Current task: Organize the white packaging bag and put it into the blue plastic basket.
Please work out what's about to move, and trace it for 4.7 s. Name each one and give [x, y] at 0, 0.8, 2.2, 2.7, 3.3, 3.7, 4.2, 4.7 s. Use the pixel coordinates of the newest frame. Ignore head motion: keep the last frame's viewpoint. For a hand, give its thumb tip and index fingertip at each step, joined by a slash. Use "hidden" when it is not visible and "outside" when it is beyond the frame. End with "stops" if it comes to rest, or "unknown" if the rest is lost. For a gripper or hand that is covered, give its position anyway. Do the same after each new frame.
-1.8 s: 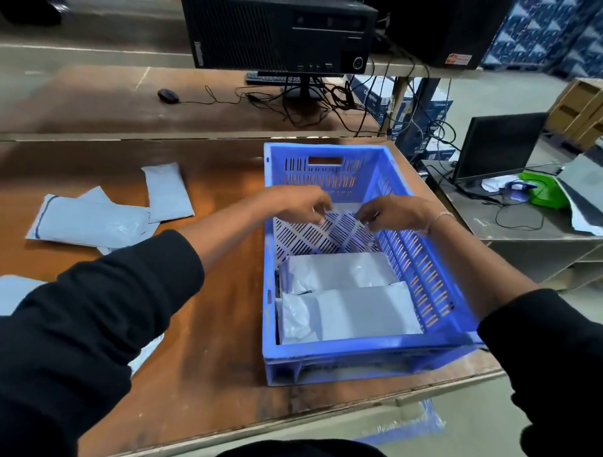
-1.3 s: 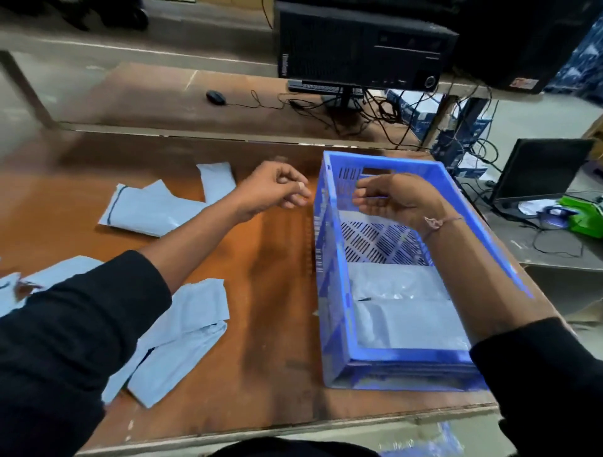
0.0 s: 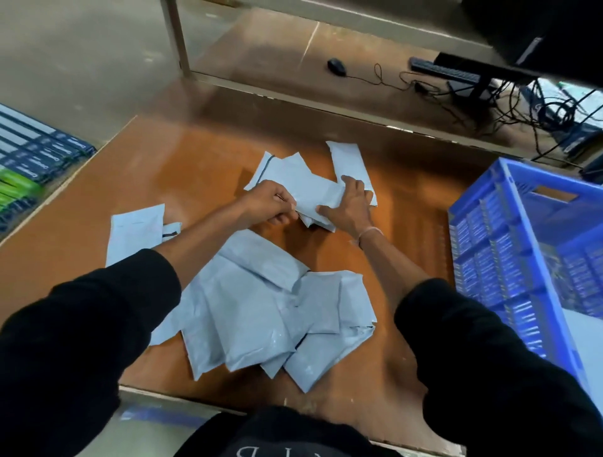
white packaging bag with black stripe: [297, 187] [265, 193] [330, 194] [408, 198] outside outside [540, 289] hidden
white packaging bag: [296, 164] [304, 186] [347, 184] [433, 192] outside outside [580, 292] [580, 296]
left hand: [292, 205]/[293, 208] [262, 187]/[259, 183] [340, 173]/[335, 171] [417, 158]/[407, 150] [597, 203]/[600, 151] outside/[590, 240] [517, 251]/[517, 257] [513, 254]/[519, 258]
right hand: [317, 206]/[342, 180] [307, 191]/[327, 181] [367, 190]/[369, 198] [451, 221]/[453, 223] outside outside outside/[582, 288] [600, 289]/[571, 271]

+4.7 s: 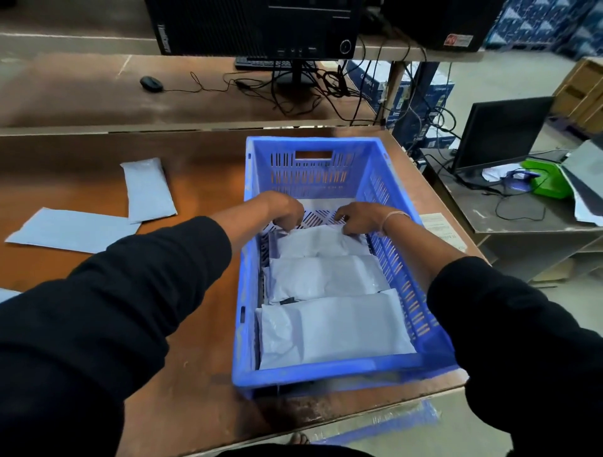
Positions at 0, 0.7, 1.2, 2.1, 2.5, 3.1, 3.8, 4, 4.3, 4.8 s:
white packaging bag: [320, 242] [305, 245] stops
narrow white packaging bag: [148, 190] [148, 190] [148, 190] [129, 187] [59, 215] [57, 230] [75, 203] [116, 200] [179, 197] [292, 190]
white packaging bag: [74, 231] [74, 231] [74, 231] [74, 231] [74, 231] [86, 187] [56, 195] [68, 181] [121, 167] [278, 179]
left hand: [280, 222]/[289, 223] [227, 159]/[229, 154] [107, 197]/[114, 196] [58, 200]/[65, 206] [20, 201]/[17, 201] [14, 216]/[20, 215] [53, 185]/[56, 179] [67, 174]/[75, 169] [108, 152]/[116, 148] [239, 179]/[241, 109]
right hand: [350, 228]/[337, 219] [292, 164]/[285, 158] [161, 196]/[155, 195] [123, 195]/[135, 196] [98, 212]/[105, 209] [101, 201]/[108, 200] [63, 209]/[103, 197] [76, 202]/[130, 200] [144, 196]/[181, 188] [328, 184]/[330, 177]

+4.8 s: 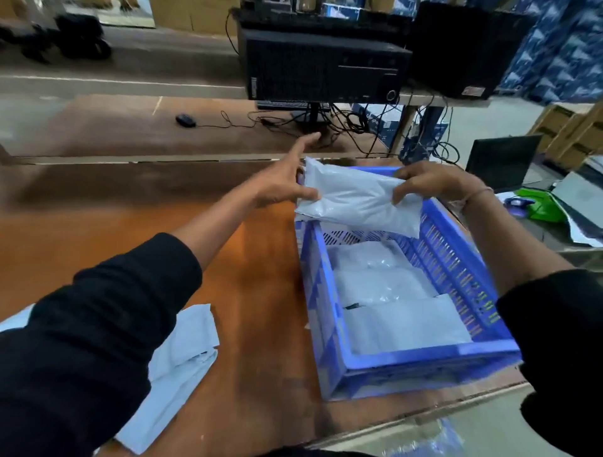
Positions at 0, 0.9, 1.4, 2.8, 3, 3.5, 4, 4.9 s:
white packaging bag: [360, 197] [381, 244] [382, 253] [383, 247] stops
white packaging bag with black stripe: [108, 327] [108, 327] [108, 327] [108, 327] [108, 327] [85, 328] [111, 275] [27, 283]
white packaging bag: [59, 398] [59, 398] [59, 398] [59, 398] [59, 398] [59, 398] [59, 398] [47, 397]
left hand: [318, 198]/[320, 141] [347, 241]/[342, 228] [361, 258]/[348, 241] [162, 247]/[166, 249] [132, 286]/[132, 282] [62, 290]/[66, 284] [51, 279]/[53, 291] outside
right hand: [393, 202]/[390, 197] [407, 241]/[403, 236] [409, 253]/[392, 240] [204, 258]/[205, 257] [161, 311]/[172, 306] [85, 359]/[110, 321] [137, 283]/[129, 288] [42, 379]/[77, 356]

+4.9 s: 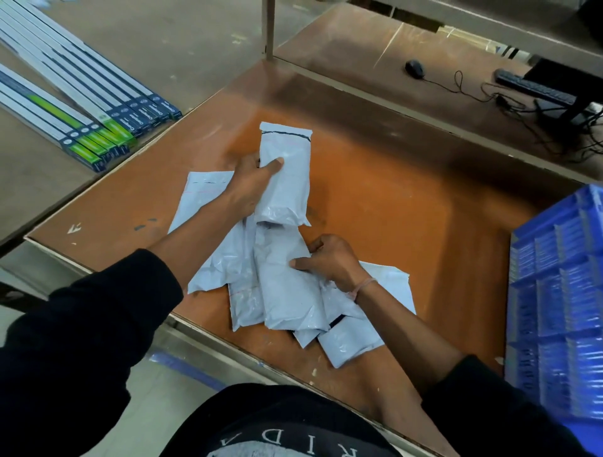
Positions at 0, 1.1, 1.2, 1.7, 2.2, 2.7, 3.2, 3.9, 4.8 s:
white packaging bag with black stripe: [284, 175] [360, 193] [361, 196] hidden hidden hidden hidden hidden hidden
white packaging bag: [287, 278] [368, 202] [371, 204] [425, 224] [577, 217] outside outside outside outside
left hand: [283, 156]/[280, 156] [365, 189]/[362, 181] [370, 190]/[370, 179] [442, 209]/[447, 194] [560, 221]/[549, 200] outside outside outside [510, 253]/[502, 239]
right hand: [289, 262]/[306, 256] [391, 189]/[407, 199] [409, 180]/[429, 189] [483, 178]/[483, 180] outside outside outside outside [578, 274]/[576, 267]

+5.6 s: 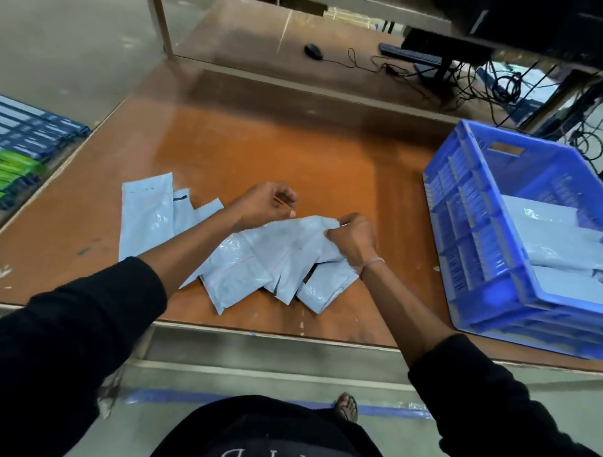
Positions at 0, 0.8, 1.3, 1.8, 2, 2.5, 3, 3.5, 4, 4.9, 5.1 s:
white packaging bag: [301, 245] [351, 193] [295, 179] [295, 190] [308, 194] [324, 199] [355, 170] [429, 168] hidden hidden hidden
white packaging bag: [338, 244] [338, 244] [330, 242] [355, 208] [381, 166] [335, 180] [371, 174] [428, 183] [573, 182] [570, 282] [572, 280]
left hand: [294, 214]/[295, 201] [319, 173]/[321, 207] [281, 172]/[283, 166] [281, 168]/[287, 165] [292, 173]/[298, 168] [308, 161]/[323, 172] [358, 167]/[367, 152] [424, 168]/[437, 160] [540, 176]/[534, 152] [544, 265]/[540, 247] [552, 258]/[548, 239]
right hand: [327, 232]/[336, 229] [358, 210]/[364, 201] [342, 235]/[366, 224] [369, 206]/[381, 208] [395, 185]/[409, 184] [352, 200]/[378, 211] [405, 184]/[431, 180] [475, 152]/[472, 143] outside outside outside/[602, 251]

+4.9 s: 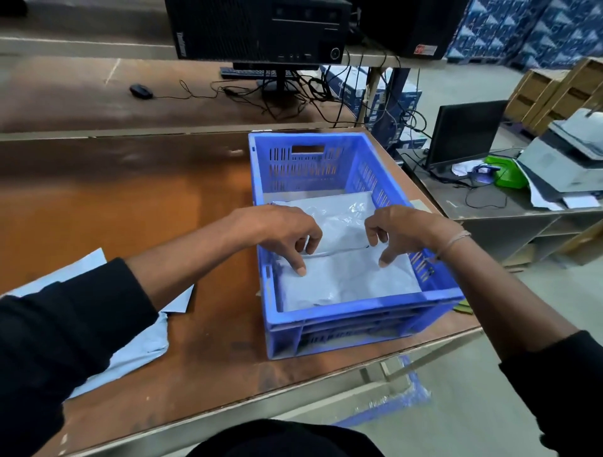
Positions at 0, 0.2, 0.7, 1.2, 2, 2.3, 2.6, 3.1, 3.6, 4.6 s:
glossy white packaging bag: [71, 278] [71, 278] [71, 278] [71, 278] [44, 281] [55, 235] [51, 239] [58, 242] [73, 231] [97, 224]
white packaging bag: [177, 299] [177, 299] [177, 299] [177, 299] [177, 299] [177, 299] [157, 287] [165, 260] [111, 237] [126, 237]
left hand: [308, 272]/[308, 251] [310, 262]/[311, 241] [241, 202]/[240, 192] [67, 243]/[72, 234] [19, 282]/[36, 253] [24, 236]/[31, 224] [17, 236]/[24, 225] [20, 236]/[26, 225] [34, 214]/[52, 218] [71, 214]/[92, 204]
right hand: [381, 266]/[375, 243] [374, 257]/[370, 235] [281, 205]/[287, 198] [121, 244]/[127, 234] [70, 256]/[75, 249] [90, 252]/[115, 237] [112, 297]/[135, 265] [129, 257]/[145, 246] [75, 237]/[100, 231] [118, 184]/[132, 187]

